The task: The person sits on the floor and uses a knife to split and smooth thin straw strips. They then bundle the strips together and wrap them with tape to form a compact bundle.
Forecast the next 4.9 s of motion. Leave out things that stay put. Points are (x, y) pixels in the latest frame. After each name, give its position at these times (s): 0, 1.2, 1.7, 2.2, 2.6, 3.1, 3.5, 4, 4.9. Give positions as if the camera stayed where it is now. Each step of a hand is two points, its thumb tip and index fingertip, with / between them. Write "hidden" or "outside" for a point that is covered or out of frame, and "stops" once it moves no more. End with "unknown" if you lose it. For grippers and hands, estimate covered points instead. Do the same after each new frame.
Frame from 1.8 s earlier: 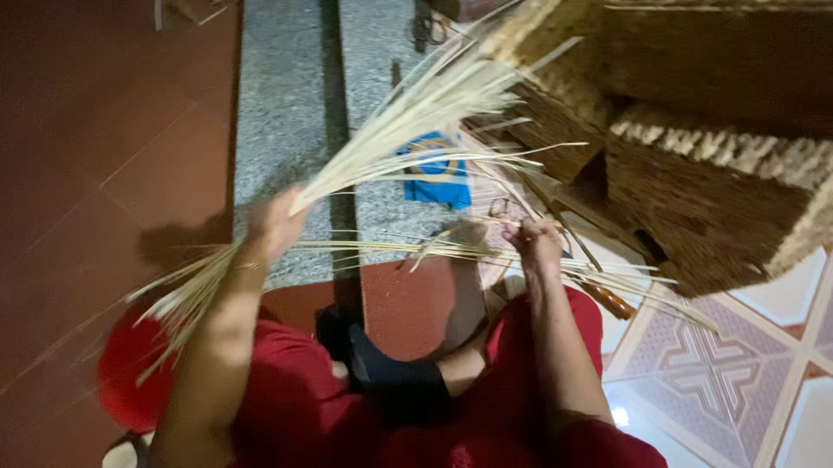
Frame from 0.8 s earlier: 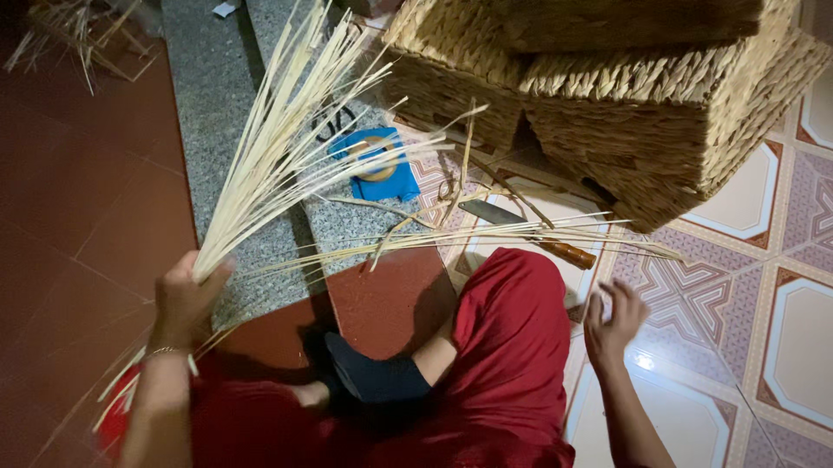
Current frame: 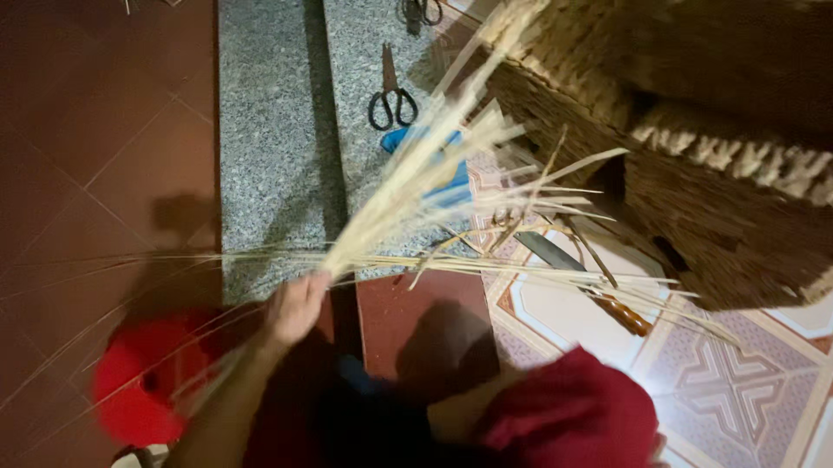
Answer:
thick bundle of pale straw strips: (371, 221) (503, 378) (606, 404) (700, 460) (762, 417) (524, 308) (674, 383) (601, 383) (539, 348)
left hand: (324, 273)/(322, 294) (479, 407)/(461, 397) (543, 391)/(565, 373) (503, 416)/(528, 371) (548, 419)/(541, 395) (505, 374)/(502, 353) (496, 379)/(495, 368) (496, 408)/(490, 389) (452, 350)/(447, 346)
right hand: (609, 414)/(639, 406) (737, 416)/(728, 419) (661, 438)/(639, 371) outside/(726, 458) outside (489, 433)/(503, 378) (678, 447)/(656, 421) (677, 382)/(641, 358) (524, 368)/(526, 362)

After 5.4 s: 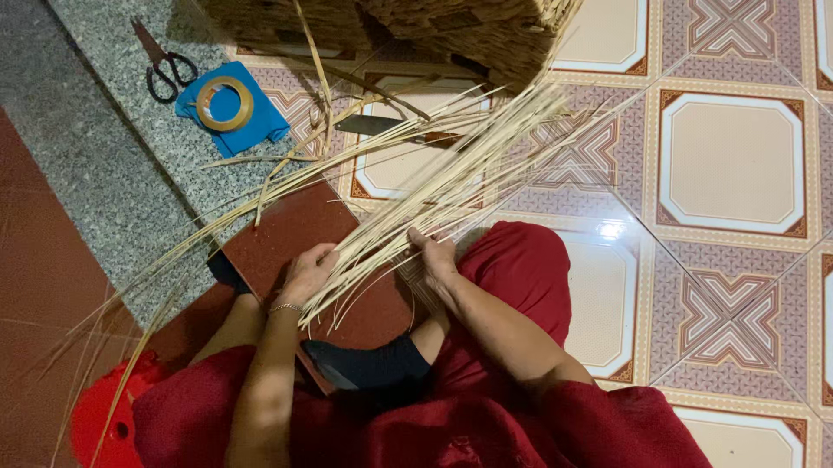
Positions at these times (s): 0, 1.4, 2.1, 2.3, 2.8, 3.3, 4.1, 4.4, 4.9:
thick bundle of pale straw strips: (419, 204) (427, 189) stops
pair of thin straw strips: hidden hidden hidden (364, 209) (302, 177) (267, 162) (192, 215) (219, 203) (138, 226)
left hand: (337, 251)/(332, 242) (369, 237)/(371, 228) (359, 223)/(360, 213) (352, 221)/(353, 211) (307, 216)/(316, 210) (286, 212)/(294, 208) (217, 223)/(214, 218) (259, 223)/(254, 219) (135, 220)/(134, 211)
right hand: (411, 228)/(416, 229) (411, 198)/(412, 206) (403, 222)/(407, 229) (396, 230)/(405, 235) (397, 232)/(407, 223) (403, 217)/(408, 205) (356, 236)/(346, 228) (344, 263)/(336, 265) (356, 233)/(358, 240)

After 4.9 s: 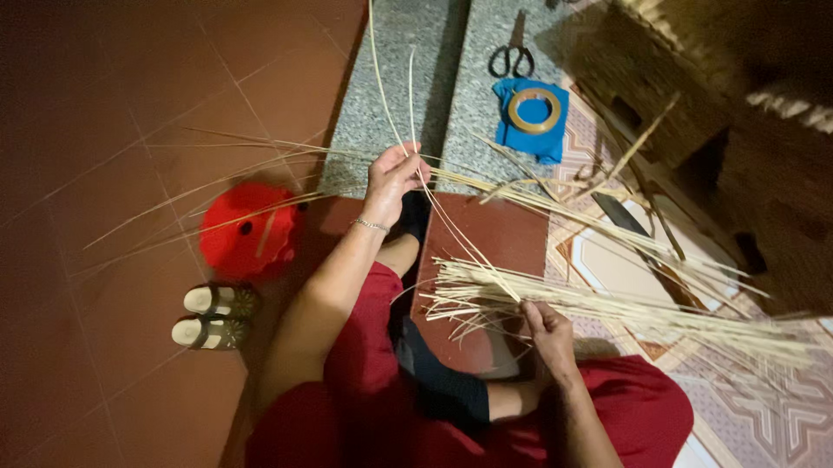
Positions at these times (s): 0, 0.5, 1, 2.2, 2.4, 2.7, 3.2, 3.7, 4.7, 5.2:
wooden-handled knife: (644, 247) (644, 247) (644, 247) (644, 247) (621, 318) (619, 313) (619, 304) (610, 302) (548, 236) (692, 250)
pair of thin straw strips: (410, 159) (418, 178) (444, 205) (452, 220) (454, 222) (458, 222) (467, 225) (533, 256) (445, 178) (498, 186)
sparse bunch of long straw strips: (475, 185) (475, 185) (475, 185) (492, 236) (494, 237) (489, 241) stops
left hand: (418, 156)/(421, 149) (418, 172)/(416, 160) (456, 226)/(463, 219) (452, 232)/(461, 233) (453, 235)/(463, 236) (455, 238)/(465, 240) (469, 245)/(475, 242) (561, 270)/(555, 263) (485, 179)/(485, 180) (484, 202)/(499, 197)
right hand: (522, 302)/(514, 305) (512, 315)/(509, 310) (485, 332)/(473, 329) (577, 275)/(579, 276) (599, 287)/(611, 286) (596, 314)/(625, 303) (602, 307)/(613, 305) (603, 315)/(609, 314) (540, 247)/(547, 236) (680, 254)/(665, 251)

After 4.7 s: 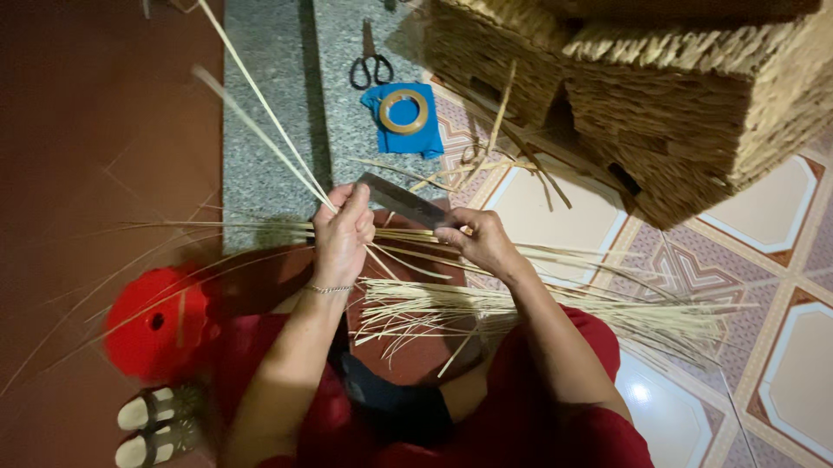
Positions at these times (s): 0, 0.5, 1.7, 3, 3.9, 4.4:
wooden-handled knife: (436, 218) (533, 196) (406, 421) (458, 387) (444, 387) (445, 389)
pair of thin straw strips: (323, 198) (369, 189) (391, 354) (409, 364) stops
left hand: (360, 186)/(363, 187) (361, 209)/(375, 199) (386, 363)/(385, 349) (372, 374)/(375, 365) (393, 373)/(400, 362) (395, 371)/(401, 358)
right hand: (441, 230)/(445, 218) (543, 197)/(532, 198) (424, 376)/(420, 341) (453, 360)/(453, 352) (444, 357)/(446, 348) (438, 359)/(443, 348)

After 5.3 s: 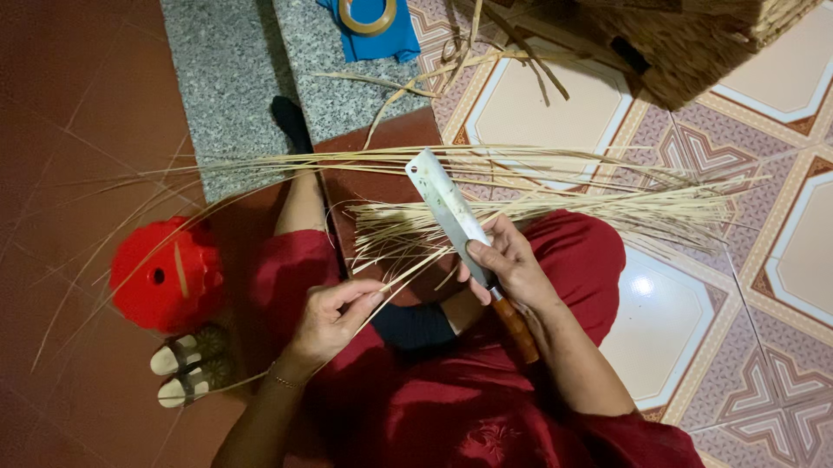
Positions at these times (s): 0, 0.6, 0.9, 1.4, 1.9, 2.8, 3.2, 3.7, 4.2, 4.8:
wooden-handled knife: (474, 252) (446, 275) (460, 263) (502, 231) (457, 266) (493, 242) (540, 217) (453, 266) (464, 254) (590, 211)
pair of thin straw strips: (397, 282) (408, 274) (403, 278) (374, 286) (379, 280) (375, 257) (367, 249) (401, 254) (401, 266) (400, 281)
left hand: (376, 294)/(383, 285) (396, 286)/(403, 274) (389, 289)/(396, 279) (362, 294)/(367, 284) (367, 287)/(372, 278) (367, 259)/(370, 251) (367, 251)/(369, 248) (400, 256)/(403, 252) (394, 270)/(400, 258) (423, 276)/(417, 265)
right hand: (471, 243)/(476, 237) (443, 264)/(443, 252) (454, 256)/(457, 245) (495, 223)/(496, 215) (453, 254)/(451, 243) (492, 229)/(482, 206) (546, 210)/(536, 174) (453, 254)/(445, 234) (460, 241)/(456, 232) (608, 194)/(591, 172)

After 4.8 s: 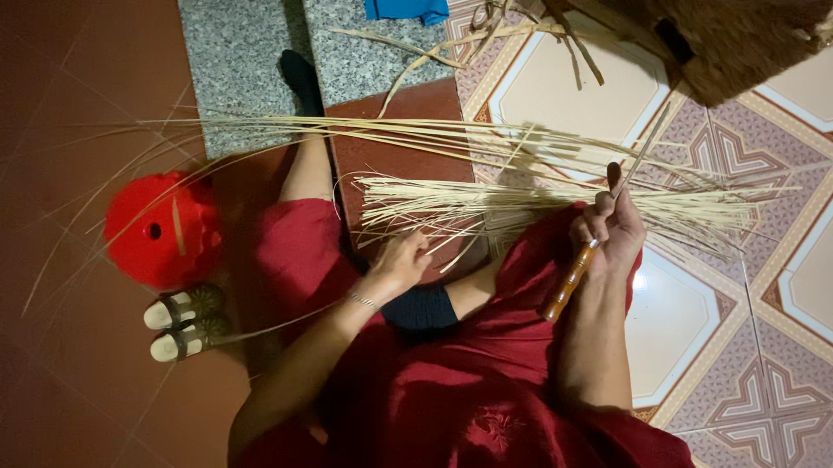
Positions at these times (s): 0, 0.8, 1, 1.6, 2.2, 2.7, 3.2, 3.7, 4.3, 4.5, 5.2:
wooden-handled knife: (609, 208) (486, 248) (458, 257) (448, 265) (478, 243) (511, 231) (533, 215) (454, 255) (438, 253) (453, 240) (519, 204)
pair of thin straw strips: (404, 260) (376, 233) (385, 244) (410, 243) (390, 255) (357, 268) (349, 271) (375, 232) (380, 254) (371, 261) (331, 281)
left hand: (428, 257)/(423, 245) (375, 246)/(381, 245) (383, 256)/(389, 255) (412, 247)/(416, 249) (393, 266)/(396, 266) (360, 280)/(366, 280) (348, 282)/(352, 283) (371, 249)/(381, 251) (383, 265)/(393, 267) (376, 270)/(386, 271) (331, 290)/(341, 291)
right hand: (630, 192)/(616, 167) (487, 231)/(479, 202) (451, 244)/(442, 215) (440, 253)/(434, 231) (474, 232)/(476, 222) (509, 216)/(510, 204) (539, 194)/(541, 184) (453, 244)/(438, 212) (435, 245)/(433, 233) (452, 232)/(450, 222) (527, 188)/(526, 176)

